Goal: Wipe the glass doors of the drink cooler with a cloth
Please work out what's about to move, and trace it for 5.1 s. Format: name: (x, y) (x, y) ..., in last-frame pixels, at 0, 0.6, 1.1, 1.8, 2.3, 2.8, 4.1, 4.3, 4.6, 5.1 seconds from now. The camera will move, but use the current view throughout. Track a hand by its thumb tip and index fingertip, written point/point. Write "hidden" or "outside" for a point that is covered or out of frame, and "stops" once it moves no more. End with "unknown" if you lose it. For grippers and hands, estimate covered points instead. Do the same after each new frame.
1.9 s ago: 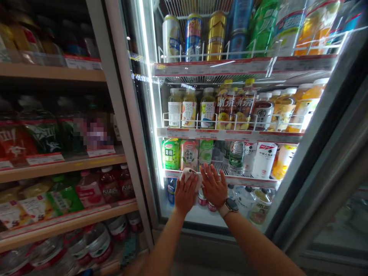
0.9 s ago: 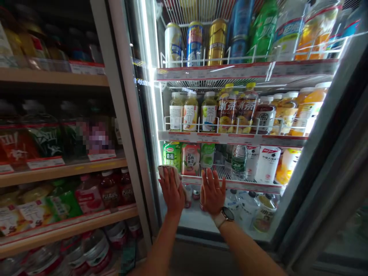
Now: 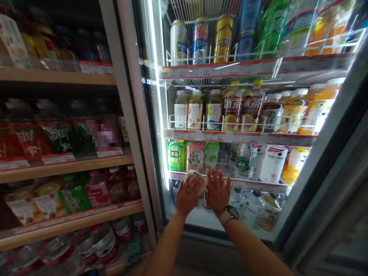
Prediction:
white cloth: (194, 181) (197, 181) (185, 178) (180, 178) (154, 173) (196, 181) (176, 177) (198, 181) (154, 173) (196, 179)
left hand: (193, 190)/(199, 180) (196, 192)/(201, 182) (191, 186)/(188, 176) (189, 187)/(184, 175) (165, 179)/(156, 169) (198, 193)/(200, 181) (186, 186)/(180, 176) (199, 192)/(200, 181) (164, 179)/(154, 169) (194, 190)/(197, 178)

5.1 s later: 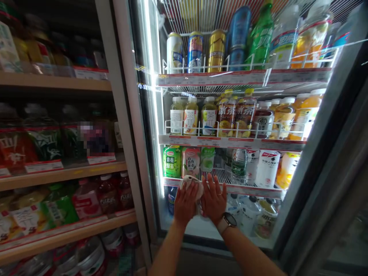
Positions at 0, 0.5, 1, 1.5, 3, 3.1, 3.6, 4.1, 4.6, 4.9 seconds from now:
white cloth: (192, 186) (165, 183) (159, 176) (194, 189) (177, 189) (194, 188) (147, 189) (187, 184) (165, 184) (188, 180)
left hand: (191, 197)/(194, 185) (174, 191)/(166, 180) (166, 187)/(161, 173) (200, 201)/(200, 189) (188, 197)/(179, 187) (197, 199)/(196, 188) (158, 192)/(143, 185) (190, 196)/(191, 184) (178, 191)/(168, 182) (191, 193)/(191, 181)

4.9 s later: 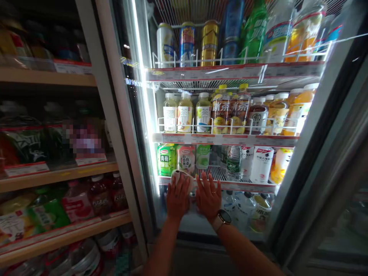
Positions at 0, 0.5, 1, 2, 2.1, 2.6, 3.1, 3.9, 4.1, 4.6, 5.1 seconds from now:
white cloth: (182, 179) (168, 182) (150, 176) (138, 179) (140, 180) (174, 178) (166, 184) (150, 184) (185, 185) (143, 181) (182, 184)
left hand: (185, 192)/(185, 180) (176, 190)/(169, 179) (160, 184)/(152, 172) (150, 186)/(141, 174) (152, 186)/(143, 175) (176, 189)/(176, 178) (177, 192)/(170, 181) (162, 190)/(152, 180) (189, 195)/(185, 184) (154, 190)/(145, 179) (189, 195)/(186, 184)

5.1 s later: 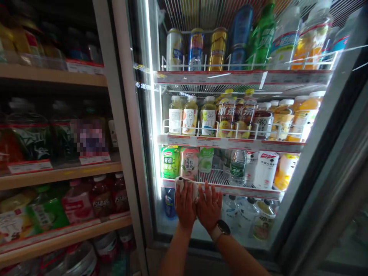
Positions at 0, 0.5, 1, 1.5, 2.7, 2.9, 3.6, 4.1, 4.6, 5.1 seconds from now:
white cloth: (186, 186) (154, 184) (191, 184) (181, 182) (191, 186) (156, 180) (206, 181) (214, 183) (210, 188) (234, 149)
left hand: (193, 198)/(191, 187) (165, 191)/(157, 180) (192, 197)/(192, 183) (187, 193)/(183, 181) (192, 198)/(193, 186) (163, 191)/(158, 179) (214, 197)/(212, 185) (197, 194)/(193, 181) (198, 190)/(194, 179) (197, 191)/(193, 180)
right hand: (200, 198)/(200, 187) (199, 199)/(200, 187) (200, 198)/(197, 187) (200, 198)/(198, 187) (200, 199)/(201, 187) (199, 199)/(201, 187) (218, 210)/(216, 195) (207, 200)/(209, 184) (215, 203)/(204, 198) (240, 164)/(227, 155)

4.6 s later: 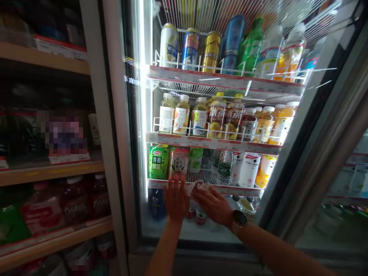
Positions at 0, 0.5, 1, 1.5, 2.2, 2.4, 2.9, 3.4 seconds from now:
white cloth: (198, 189) (222, 150) (222, 212) (213, 165) (169, 152) (170, 174) (192, 202) hidden
left hand: (186, 191)/(183, 180) (185, 192)/(182, 180) (186, 194)/(183, 182) (185, 200)/(183, 184) (59, 170)/(72, 155) (55, 155)/(68, 148) (82, 201)/(104, 180) (278, 201)/(305, 191)
right hand: (202, 204)/(192, 198) (228, 164)/(216, 156) (232, 218)/(222, 217) (220, 181)/(207, 174) (183, 168)/(165, 161) (183, 189)/(166, 187) (203, 208)/(189, 214) (252, 204)/(242, 201)

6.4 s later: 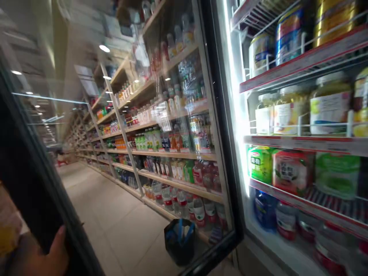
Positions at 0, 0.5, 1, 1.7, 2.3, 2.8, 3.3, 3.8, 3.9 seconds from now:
white cloth: hidden hidden (202, 257) (197, 178) (195, 188) (204, 181) (224, 171) (207, 178) (221, 172)

